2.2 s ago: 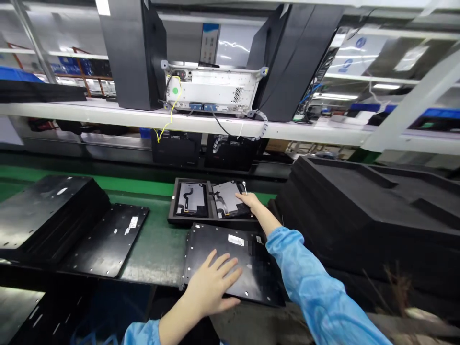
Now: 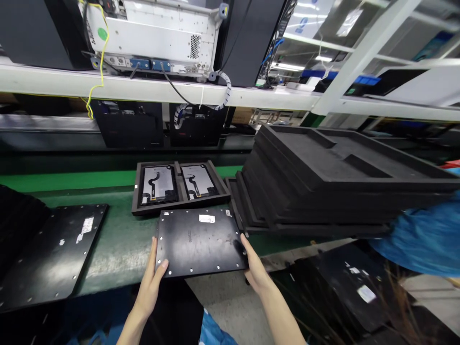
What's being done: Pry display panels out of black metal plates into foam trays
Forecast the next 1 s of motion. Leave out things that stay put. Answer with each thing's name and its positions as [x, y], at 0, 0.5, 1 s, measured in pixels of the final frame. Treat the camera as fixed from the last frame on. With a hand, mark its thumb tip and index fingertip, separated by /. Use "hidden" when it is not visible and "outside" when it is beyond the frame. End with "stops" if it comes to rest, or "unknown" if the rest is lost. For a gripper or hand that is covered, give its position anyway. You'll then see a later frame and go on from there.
left hand: [162, 258]/[154, 238] [152, 255]/[152, 238] [149, 239]/[155, 226]
right hand: [240, 233]/[228, 235] [239, 231]/[225, 233] [232, 222]/[217, 225]

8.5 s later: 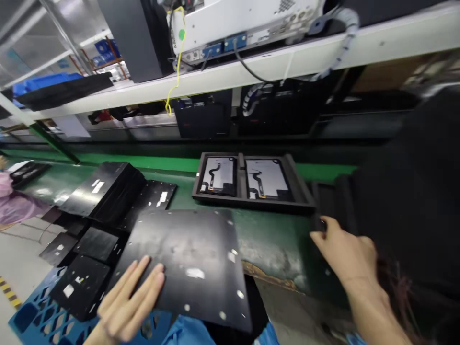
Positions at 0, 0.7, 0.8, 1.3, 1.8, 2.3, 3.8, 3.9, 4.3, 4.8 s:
black metal plate with small torn sticker: [185, 264] [248, 242] [245, 242] [243, 244] [243, 244] [243, 244] [243, 244] [243, 244] [243, 245] [244, 236]
small metal pry tool: hidden [306, 328] [291, 330] [277, 306] [278, 307] [283, 311] hidden [283, 311] [287, 309] [285, 302]
left hand: [146, 299]/[163, 282] [241, 256]/[241, 233] [248, 241]/[244, 220] [261, 228]/[256, 214] [261, 229]/[255, 216] [261, 230]/[255, 216] [261, 231]/[255, 217] [261, 231]/[255, 217] [268, 271]/[263, 230] [249, 260]/[255, 248]

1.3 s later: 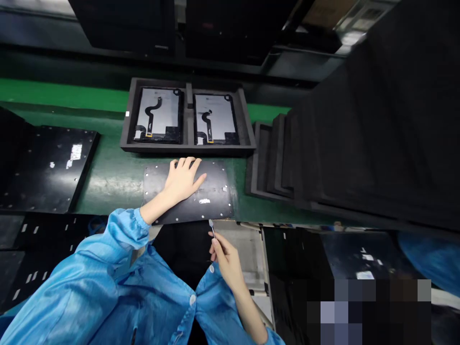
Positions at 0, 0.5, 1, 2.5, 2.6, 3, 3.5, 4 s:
black metal plate with small torn sticker: [188, 191] [188, 191] [188, 191] [188, 191] [188, 191] [188, 192] [187, 186] [193, 174]
small metal pry tool: [213, 231] [214, 230] [217, 232] hidden [217, 232] [220, 232] [219, 227] [190, 198]
left hand: [204, 174]/[200, 160] [204, 175]/[199, 162] [205, 176]/[199, 162] [204, 177]/[200, 163] [204, 176]/[200, 163] [207, 211]/[206, 176] [190, 209]/[197, 195] [183, 179]/[184, 183]

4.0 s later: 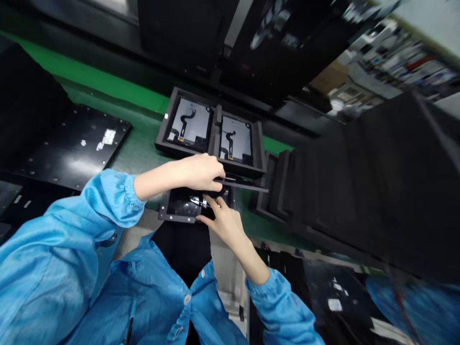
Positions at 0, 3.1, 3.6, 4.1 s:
black metal plate with small torn sticker: [223, 181] [204, 213] stops
small metal pry tool: [205, 202] [219, 136] outside [271, 227]
black two-compartment foam tray: [214, 133] [220, 99] [232, 46] [232, 46]
black two-compartment foam tray: hidden hidden outside [420, 166]
display panel with ribbon cable: [188, 203] hidden hidden [129, 202]
right hand: [201, 215]/[204, 196] [222, 133]/[223, 123] outside [273, 201]/[288, 206]

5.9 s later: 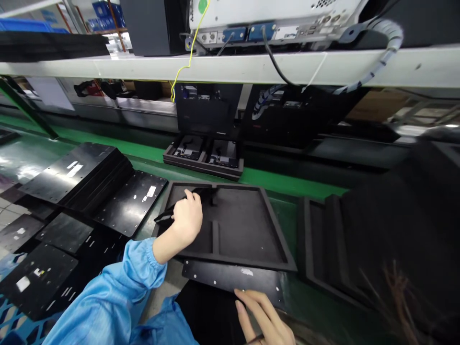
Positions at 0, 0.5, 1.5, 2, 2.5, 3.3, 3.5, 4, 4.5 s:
black metal plate with small torn sticker: [234, 279] [234, 279] [234, 279] [234, 279] [234, 279] [234, 279] [234, 279] [230, 255] [233, 257]
small metal pry tool: [243, 327] [233, 306] [223, 195] [214, 191] [235, 206] [270, 232] [278, 230] [248, 204] [221, 300]
black two-compartment foam tray: [221, 223] [221, 223] [211, 213] [214, 212] [215, 211] [239, 200] [250, 196] [230, 180] [232, 182]
display panel with ribbon cable: [185, 203] [195, 213] [207, 206] [198, 199] [203, 189] [209, 174] stops
left hand: [192, 206]/[194, 194] [207, 210]/[197, 196] [167, 224]/[167, 212] [167, 225]/[167, 213] [165, 223]/[168, 213] [193, 187]/[195, 180] [193, 187]/[198, 184] [193, 252]/[190, 231] [152, 211]/[137, 198]
right hand: [243, 310]/[233, 292] [228, 277]/[224, 264] [212, 207]/[219, 214] [204, 202]/[215, 206] unknown

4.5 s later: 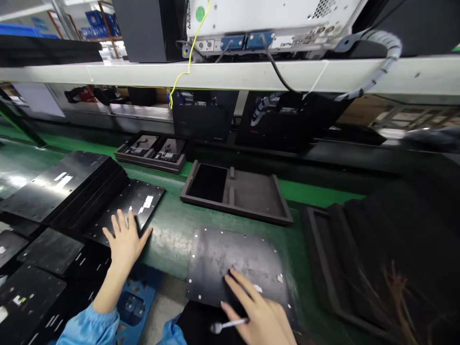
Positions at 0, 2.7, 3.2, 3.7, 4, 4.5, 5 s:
black metal plate with large white label: [129, 211] [240, 270] [240, 269] [237, 267] stops
small metal pry tool: [229, 325] hidden hidden outside [268, 344] outside [281, 344]
left hand: [149, 224]/[132, 210] [239, 254]/[235, 231] [252, 243]/[245, 230] [252, 242]/[245, 229] [252, 243]/[245, 230] [251, 241]/[245, 231] [260, 301]/[263, 252]

